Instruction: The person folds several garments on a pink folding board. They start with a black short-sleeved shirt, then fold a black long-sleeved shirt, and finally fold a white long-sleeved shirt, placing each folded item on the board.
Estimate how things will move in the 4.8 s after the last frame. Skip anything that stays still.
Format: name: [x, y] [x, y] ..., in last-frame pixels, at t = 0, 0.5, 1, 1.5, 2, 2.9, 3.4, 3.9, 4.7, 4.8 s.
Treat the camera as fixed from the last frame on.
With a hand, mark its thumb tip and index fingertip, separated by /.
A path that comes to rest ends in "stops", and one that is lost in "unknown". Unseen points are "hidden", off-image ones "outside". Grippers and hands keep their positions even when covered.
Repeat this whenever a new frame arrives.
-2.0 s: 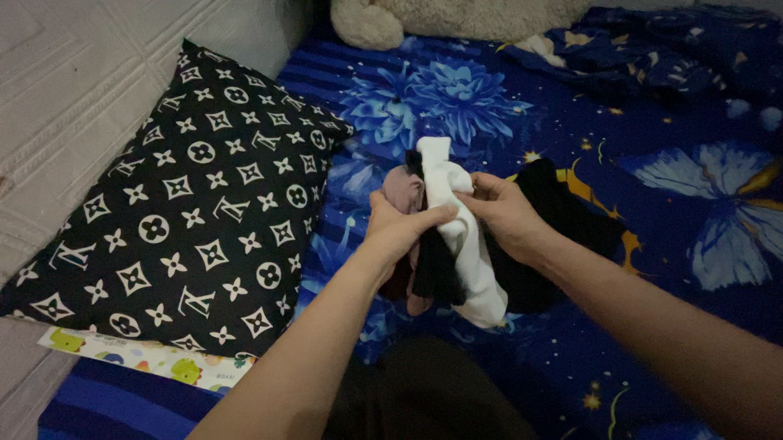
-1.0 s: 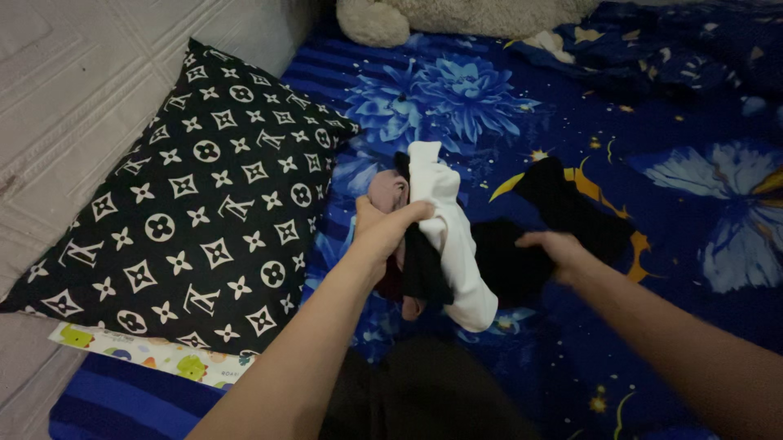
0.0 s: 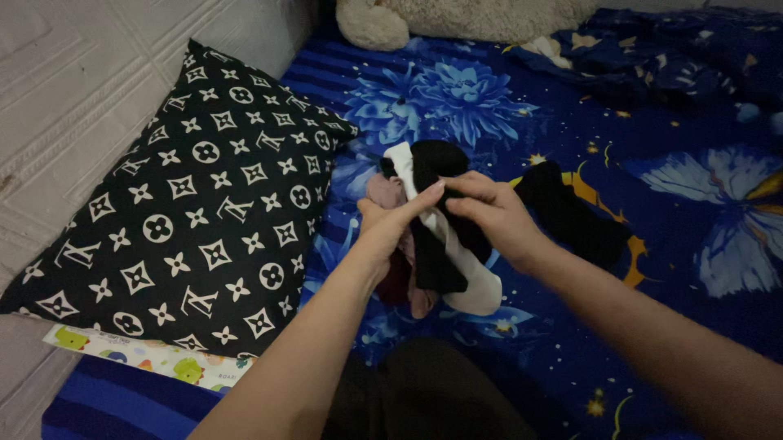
bundle of mixed clothes: [431, 238] [428, 238] [434, 238] [429, 236] [412, 234] outside hidden hidden hidden hidden
black short-sleeved shirt: [573, 214] [573, 214] [573, 214] [557, 207] [478, 198] [101, 357] hidden hidden hidden hidden
black long-sleeved shirt: [450, 189] [457, 206] [466, 208] [459, 205] [430, 218] hidden hidden hidden hidden hidden
left hand: [434, 190]/[377, 203] [433, 206]/[375, 196] [440, 203]/[381, 196] [431, 204]/[377, 199] [396, 193]/[349, 197] outside unknown
right hand: [452, 204]/[435, 184] [484, 195]/[464, 185] [557, 254]/[554, 239] [564, 233]/[564, 229] [479, 161]/[466, 159] outside unknown

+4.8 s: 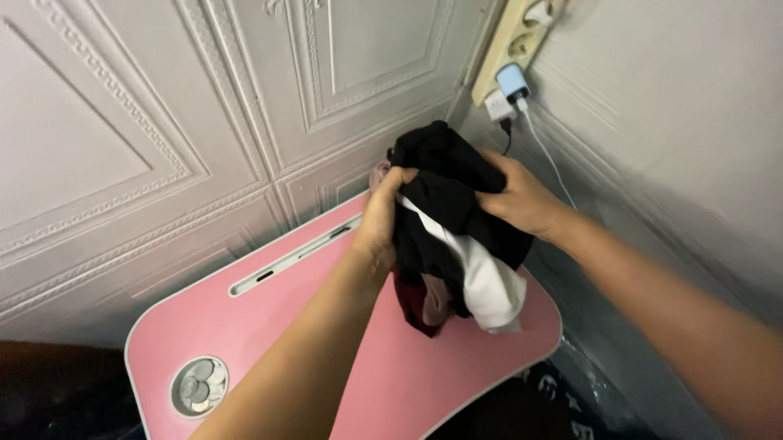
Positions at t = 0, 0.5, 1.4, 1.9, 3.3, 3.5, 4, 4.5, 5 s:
bundle of mixed clothes: [455, 230] [452, 238] [421, 256] [451, 287] stops
black short-sleeved shirt: hidden hidden [448, 165] [266, 352] outside [282, 437] [292, 408] [277, 425] [273, 389]
left hand: [413, 170]/[428, 175] [424, 185]/[366, 202] [361, 223]/[348, 238] [217, 315]/[262, 296] outside/[241, 432] outside [191, 435]/[184, 426] [244, 400]/[202, 391] [153, 401]/[128, 395]
right hand: [467, 198]/[457, 157] [468, 220]/[459, 176] [444, 128]/[445, 137] [291, 235]/[266, 238] [323, 399]/[327, 377] [325, 359]/[332, 351] [375, 332]/[393, 326] [292, 368]/[288, 339] [327, 250]/[335, 253]

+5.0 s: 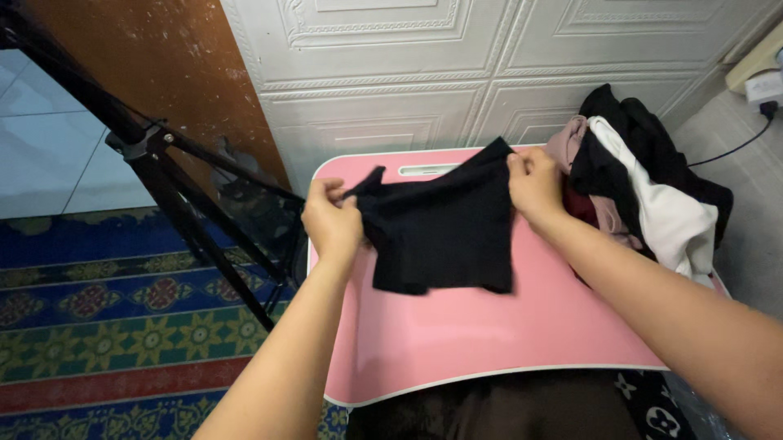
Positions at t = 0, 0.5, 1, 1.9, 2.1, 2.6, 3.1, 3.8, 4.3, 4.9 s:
black short-sleeved shirt: [438, 227] [433, 223] [434, 237] [442, 260] [449, 262] [445, 264] [435, 262] [423, 265] [409, 263] [407, 267]
left hand: [350, 199]/[339, 186] [364, 214]/[327, 211] [366, 266]/[353, 259] [342, 293]/[320, 272] [399, 236]/[382, 221] [582, 307]/[539, 265] [577, 339]/[545, 284] [545, 314]/[528, 315] [475, 329]/[462, 319] [469, 341]/[442, 323]
right hand: [511, 155]/[514, 164] [505, 196]/[528, 183] [513, 256]/[526, 231] [526, 282]/[539, 261] [535, 282]/[553, 254] [534, 232]/[531, 225] [516, 205]/[529, 187] [501, 183]/[494, 175] [442, 194]/[434, 188] [422, 229]/[415, 203]

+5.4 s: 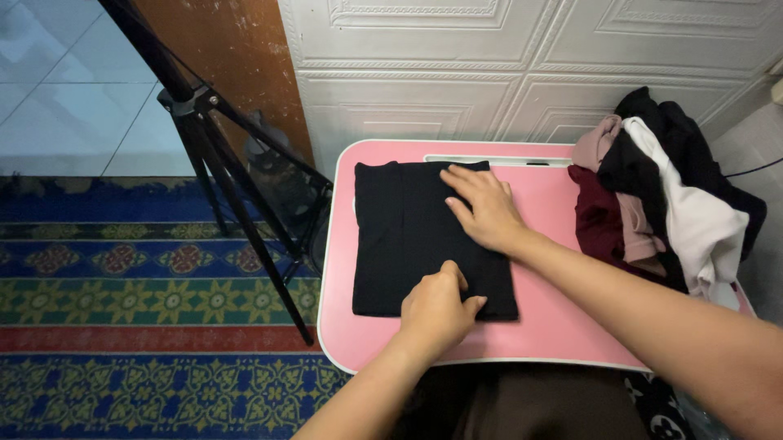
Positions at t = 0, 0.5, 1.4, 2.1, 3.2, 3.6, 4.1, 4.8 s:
black short-sleeved shirt: [431, 238] [436, 240] [431, 234] [418, 237] [450, 227] [457, 228] [462, 233] [465, 238]
left hand: [483, 301]/[459, 288] [477, 304]/[452, 287] [361, 251]/[342, 257] [361, 282]/[338, 279] [429, 273]/[417, 266] [453, 281]/[439, 268] [471, 292]/[454, 273] [435, 242]/[428, 206]
right hand: [451, 203]/[445, 176] [464, 190]/[456, 168] [412, 168]/[410, 160] [361, 165]/[337, 165] [435, 153]/[424, 141] [445, 155]/[441, 149] [445, 163]/[439, 151] [467, 212]/[466, 165]

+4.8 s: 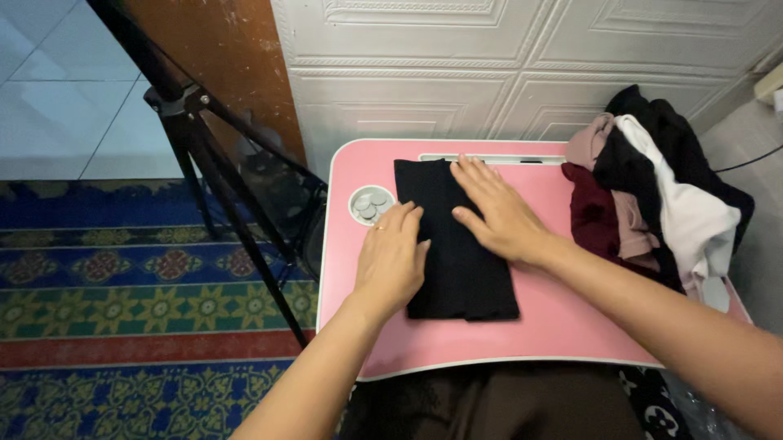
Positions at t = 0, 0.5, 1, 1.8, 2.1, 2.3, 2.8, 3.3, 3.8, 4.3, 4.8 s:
black short-sleeved shirt: [455, 240] [453, 237] [447, 239] [445, 240] [447, 241] [447, 241] [449, 213] [453, 188] stops
left hand: [425, 244]/[417, 208] [440, 248]/[427, 205] [427, 241]/[421, 213] [395, 321]/[418, 299] [402, 311]/[416, 298] [405, 310]/[418, 295] [411, 205]/[409, 193] [412, 162]/[411, 155] [409, 164]/[399, 155] [432, 175]/[434, 147] [444, 194]/[439, 155]
right hand: [456, 213]/[455, 165] [452, 231]/[446, 186] [469, 223]/[460, 192] [509, 329]/[499, 299] [512, 312]/[495, 295] [514, 308]/[497, 292] [507, 209]/[503, 196] [491, 163]/[485, 151] [483, 163]/[488, 148] [465, 173]/[470, 138] [453, 193]/[455, 153]

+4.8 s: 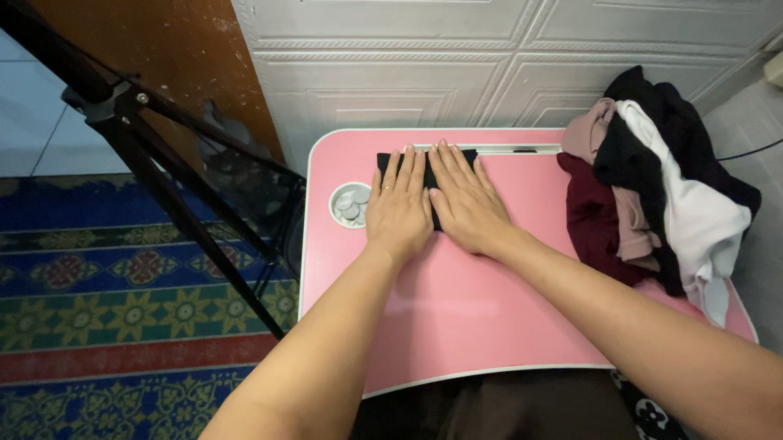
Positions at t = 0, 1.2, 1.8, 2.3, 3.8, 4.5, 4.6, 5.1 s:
bundle of mixed clothes: [656, 188] [656, 188] [656, 188] [656, 188] [672, 205] [711, 194] stops
black short-sleeved shirt: [429, 189] [432, 187] [386, 161] [354, 158] [366, 162] stops
black long-sleeved shirt: hidden hidden hidden hidden [717, 108] [560, 190] [545, 178] [513, 245]
left hand: [426, 193]/[418, 150] [392, 174]/[376, 169] [338, 143]/[311, 123] [310, 148]/[286, 124] [664, 139]/[653, 125] [564, 109]/[578, 130] [549, 115]/[574, 129] [515, 244]/[500, 226]
right hand: [435, 193]/[436, 149] [458, 174]/[476, 164] [420, 145]/[432, 132] [387, 142]/[399, 129] [764, 64]/[749, 80] [655, 105]/[637, 127] [630, 102]/[613, 109] [583, 101]/[565, 106]

